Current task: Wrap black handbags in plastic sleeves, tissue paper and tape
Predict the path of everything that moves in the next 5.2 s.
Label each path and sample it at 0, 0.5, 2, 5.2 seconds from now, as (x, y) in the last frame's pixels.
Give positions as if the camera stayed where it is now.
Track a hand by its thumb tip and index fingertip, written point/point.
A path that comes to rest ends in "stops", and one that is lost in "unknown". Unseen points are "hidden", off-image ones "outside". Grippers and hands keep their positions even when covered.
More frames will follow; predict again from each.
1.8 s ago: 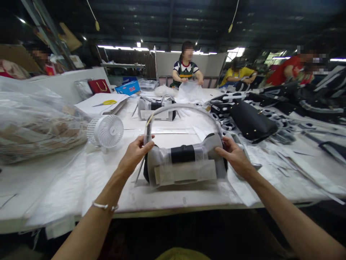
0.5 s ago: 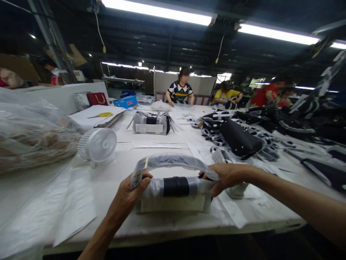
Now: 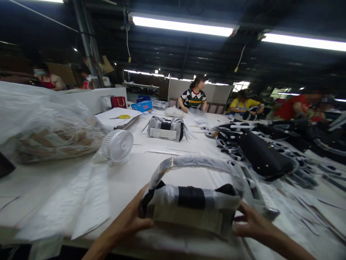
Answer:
black handbag wrapped in tissue and plastic: (189, 207) (178, 155) (179, 208) (173, 205)
left hand: (148, 218)/(151, 184) (154, 157)/(154, 149) (146, 200)/(147, 201) unknown
right hand: (232, 219)/(223, 200) (197, 156)/(198, 156) (209, 202)/(215, 211) (281, 154)/(283, 153)

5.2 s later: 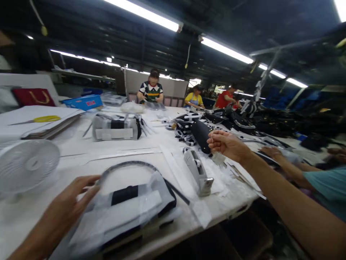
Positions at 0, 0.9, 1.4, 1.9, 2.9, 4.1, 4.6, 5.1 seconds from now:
black handbag wrapped in tissue and plastic: (124, 213) (124, 213) (124, 213) (124, 213) (100, 221) (66, 238) stops
brown hang tag with string: (218, 157) (98, 236) outside (113, 209) (112, 199) (99, 188) (77, 197) (76, 200)
right hand: (209, 137)/(211, 136) (107, 215)/(113, 213) (81, 232)/(102, 231) (98, 190)/(101, 188) (89, 199)/(96, 196) (101, 191)/(103, 189) (75, 203)/(77, 196) (74, 206)/(76, 201)

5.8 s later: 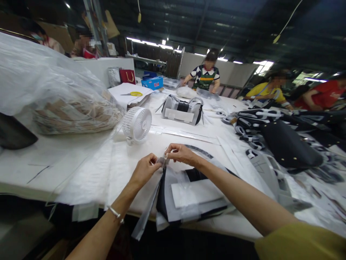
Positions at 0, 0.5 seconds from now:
brown hang tag with string: (162, 161) (143, 162)
left hand: (162, 164)/(157, 166) (145, 165)/(140, 166)
right hand: (167, 159)/(168, 157) (191, 228)/(174, 180)

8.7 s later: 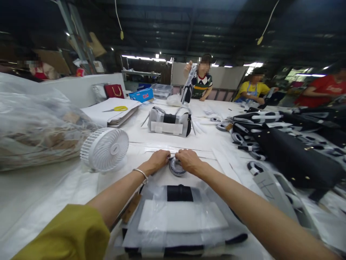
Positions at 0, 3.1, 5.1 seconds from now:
right hand: (180, 162)/(176, 159) outside outside

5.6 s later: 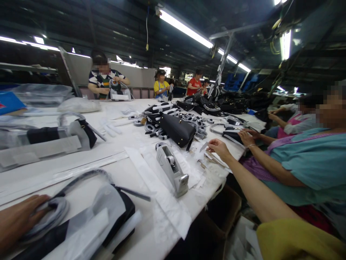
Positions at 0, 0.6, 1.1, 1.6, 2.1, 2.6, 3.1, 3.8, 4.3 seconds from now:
brown paper strip: (205, 148) (146, 156) (120, 172) (125, 173) (124, 171) (126, 170) (123, 172) (77, 173) (28, 207)
right hand: (206, 145)/(210, 144) (157, 164)/(157, 164) (128, 168)/(125, 165) (129, 176)/(121, 163) (129, 176)/(120, 163) (132, 174)/(122, 162) (129, 173)/(123, 165) (89, 170)/(96, 163) (20, 212)/(28, 202)

